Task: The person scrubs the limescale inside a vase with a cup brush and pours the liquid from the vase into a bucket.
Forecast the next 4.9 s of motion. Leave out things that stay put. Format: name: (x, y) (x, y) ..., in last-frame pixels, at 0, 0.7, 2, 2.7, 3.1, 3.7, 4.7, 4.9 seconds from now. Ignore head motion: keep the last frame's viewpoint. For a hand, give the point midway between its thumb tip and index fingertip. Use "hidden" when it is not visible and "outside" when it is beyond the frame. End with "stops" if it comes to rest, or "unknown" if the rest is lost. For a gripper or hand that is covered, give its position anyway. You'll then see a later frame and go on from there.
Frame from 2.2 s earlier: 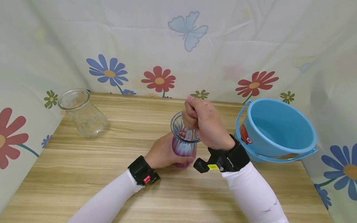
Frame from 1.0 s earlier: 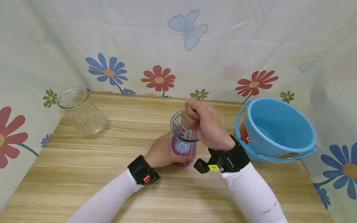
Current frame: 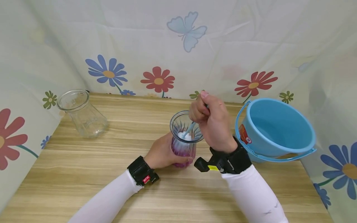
right hand: (208, 105) (196, 109) (201, 107) (209, 102) (205, 104) (194, 111) stops

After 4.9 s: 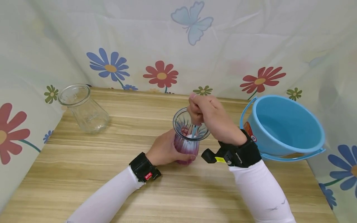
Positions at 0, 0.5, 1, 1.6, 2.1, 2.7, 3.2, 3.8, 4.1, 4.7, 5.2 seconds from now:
right hand: (198, 105) (200, 99) (204, 99) (199, 106) (195, 109) (189, 116) (197, 109) (203, 97) (204, 99) (199, 104) (191, 111)

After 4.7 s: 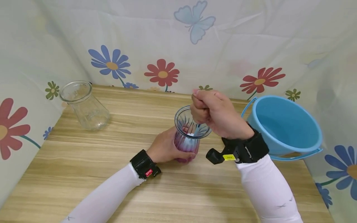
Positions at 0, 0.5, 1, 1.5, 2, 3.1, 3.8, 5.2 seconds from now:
cup brush with blue handle and white sponge head: (197, 128) (193, 131) (193, 131) (193, 126) (196, 123) (191, 128) (189, 130) (191, 125)
right hand: (202, 102) (194, 109) (192, 109) (201, 101) (207, 94) (196, 101) (189, 107) (197, 99)

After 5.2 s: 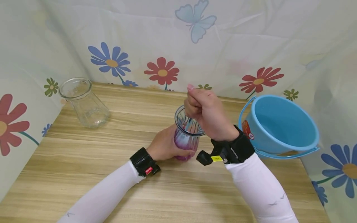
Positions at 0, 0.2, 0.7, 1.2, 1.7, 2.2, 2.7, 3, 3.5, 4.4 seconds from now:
right hand: (197, 98) (194, 100) (189, 102) (199, 98) (214, 92) (204, 97) (193, 100) (190, 101) (197, 98) (203, 94)

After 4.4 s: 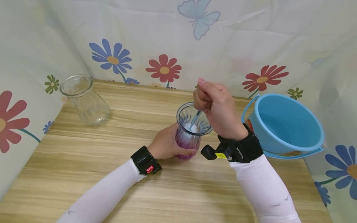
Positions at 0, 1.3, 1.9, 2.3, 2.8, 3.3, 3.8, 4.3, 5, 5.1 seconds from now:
cup brush with blue handle and white sponge head: (196, 118) (195, 122) (198, 119) (197, 121) (194, 125) (193, 126) (194, 126) stops
right hand: (207, 93) (198, 102) (209, 94) (203, 100) (196, 106) (192, 108) (197, 106) (200, 101) (200, 105) (199, 105)

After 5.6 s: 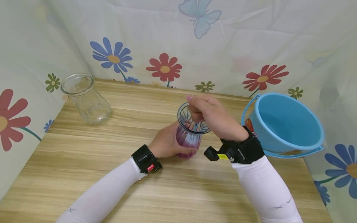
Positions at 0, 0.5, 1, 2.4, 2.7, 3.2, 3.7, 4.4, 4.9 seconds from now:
cup brush with blue handle and white sponge head: (196, 126) (198, 123) (199, 120) (196, 123) (198, 120) (197, 121) (193, 126) (198, 119) (199, 118)
right hand: (197, 106) (204, 100) (209, 95) (204, 100) (212, 93) (207, 96) (197, 104) (213, 92) (216, 90)

